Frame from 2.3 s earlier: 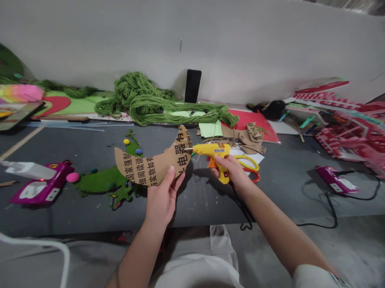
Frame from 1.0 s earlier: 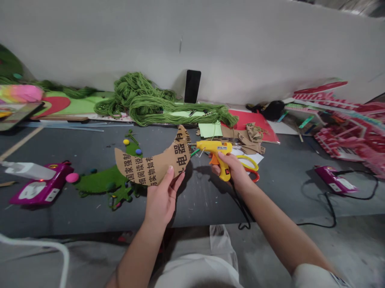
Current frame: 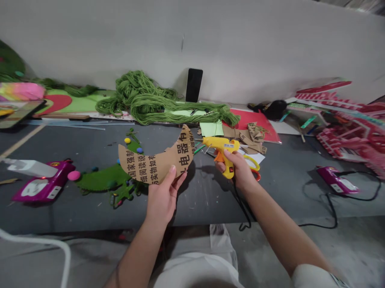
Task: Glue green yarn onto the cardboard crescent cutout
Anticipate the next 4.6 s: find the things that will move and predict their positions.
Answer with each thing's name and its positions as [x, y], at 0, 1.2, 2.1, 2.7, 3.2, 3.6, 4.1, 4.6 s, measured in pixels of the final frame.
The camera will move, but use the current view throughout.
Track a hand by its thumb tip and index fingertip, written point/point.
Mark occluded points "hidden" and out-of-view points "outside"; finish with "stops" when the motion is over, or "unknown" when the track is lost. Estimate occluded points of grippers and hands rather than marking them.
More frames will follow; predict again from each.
cardboard crescent cutout: [160, 166] [175, 149] stops
yellow hot glue gun: [226, 149] [215, 160] [211, 161] [210, 162] [212, 160] [211, 163] [212, 159] [212, 162]
left hand: [176, 167]/[167, 158] [176, 141]/[177, 139] [178, 143]/[179, 138] [176, 142]/[179, 138] [179, 143]/[181, 139] [177, 142]/[178, 136] [180, 144]/[182, 138] [177, 142]/[179, 135]
right hand: [223, 150]/[216, 155] [216, 161]/[212, 171] [210, 161]/[208, 171] [209, 164]/[208, 173] [211, 162]/[208, 172] [210, 165]/[208, 174] [210, 161]/[208, 171] [212, 164]/[209, 173]

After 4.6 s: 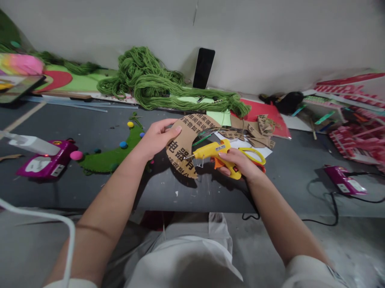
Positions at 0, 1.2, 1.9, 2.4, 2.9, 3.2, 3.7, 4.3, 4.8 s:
cardboard crescent cutout: [183, 135] [184, 138] [184, 138] [185, 139] [183, 135] [183, 138] [181, 136] [183, 137] [178, 128]
yellow hot glue gun: [218, 152] [218, 152] [218, 152] [218, 149] [220, 150] [223, 145] [219, 154] [220, 149] [227, 143]
left hand: [183, 128]/[184, 121] [184, 131]/[186, 125] [183, 131]/[185, 125] [185, 132]/[187, 126] [182, 128]/[183, 122] [183, 130]/[186, 124] [180, 128]/[181, 124] [183, 130]/[185, 125] [173, 125]/[171, 124]
right hand: [218, 153]/[213, 162] [216, 154]/[212, 162] [216, 153]/[213, 162] [215, 151]/[214, 160] [219, 151]/[215, 161] [221, 146]/[216, 153] [220, 157]/[216, 166] [219, 150]/[215, 161] [225, 143]/[219, 150]

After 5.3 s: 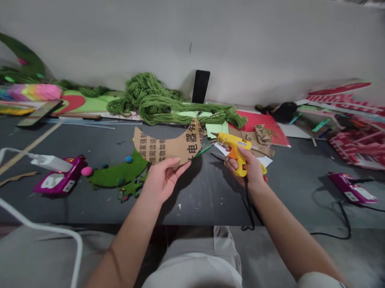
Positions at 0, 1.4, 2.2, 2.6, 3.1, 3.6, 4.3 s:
cardboard crescent cutout: [170, 150] [153, 162] [154, 162] [160, 160] [166, 158] [163, 158] [155, 159]
yellow hot glue gun: [238, 148] [232, 149] [300, 165] stops
green yarn strand: hidden hidden hidden hidden [225, 126] [237, 103] [205, 146]
left hand: [179, 160]/[176, 150] [166, 169]/[156, 156] [155, 170]/[147, 162] [158, 165]/[152, 156] [162, 159]/[158, 151] [159, 161]/[154, 154] [155, 165]/[149, 158]
right hand: [238, 146]/[228, 151] [227, 155]/[222, 157] [293, 172]/[294, 174] [283, 177]/[276, 169] [224, 139]/[221, 141] [250, 83]/[245, 84] [204, 148]/[203, 151]

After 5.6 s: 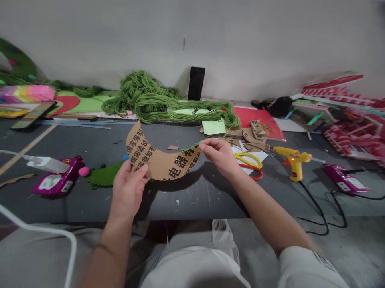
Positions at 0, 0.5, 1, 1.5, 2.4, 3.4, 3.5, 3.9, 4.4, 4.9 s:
cardboard crescent cutout: [159, 164] [164, 178] [168, 176] [166, 179] stops
green yarn strand: [192, 146] [194, 150] [196, 151] [196, 151] [194, 151] [196, 152] [197, 151] [196, 152] stops
left hand: [147, 165]/[145, 157] [192, 152]/[191, 154] [194, 151]/[193, 156] [194, 150]/[192, 155] [189, 152]/[188, 156] [190, 155]/[193, 154] [190, 155]/[193, 154] stops
right hand: [199, 145]/[198, 148] [198, 153]/[197, 155] [198, 152]/[197, 154] [201, 152]/[197, 154] [198, 155]/[195, 154] [201, 153]/[198, 154] [202, 152]/[199, 154] [199, 153]/[198, 155] [199, 153]/[198, 156] [201, 158]/[205, 166]

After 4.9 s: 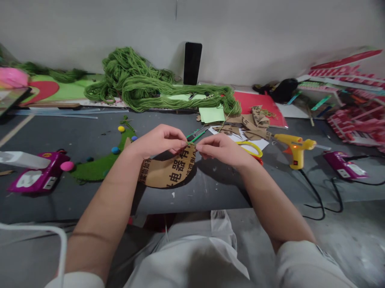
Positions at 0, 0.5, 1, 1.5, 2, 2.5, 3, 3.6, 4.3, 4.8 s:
cardboard crescent cutout: [158, 173] [157, 174] [156, 176] [156, 176] [156, 176] [157, 176] [158, 176] [158, 177] [158, 180] [158, 182]
green yarn strand: [192, 145] [192, 145] [191, 148] [191, 150] [190, 150] [195, 152] [196, 151] [196, 152] stops
left hand: [188, 145]/[187, 148] [187, 148]/[187, 150] [187, 149]/[187, 152] [185, 153]/[186, 156] [183, 144]/[183, 141] [194, 159]/[191, 157] [196, 161]/[192, 157] [198, 163]/[193, 157] [203, 164]/[194, 155] [197, 156]/[196, 155]
right hand: [197, 148]/[201, 157] [196, 147]/[193, 149] [193, 151]/[188, 150] [194, 154]/[188, 151] [194, 154]/[188, 150] [195, 155]/[189, 152] stops

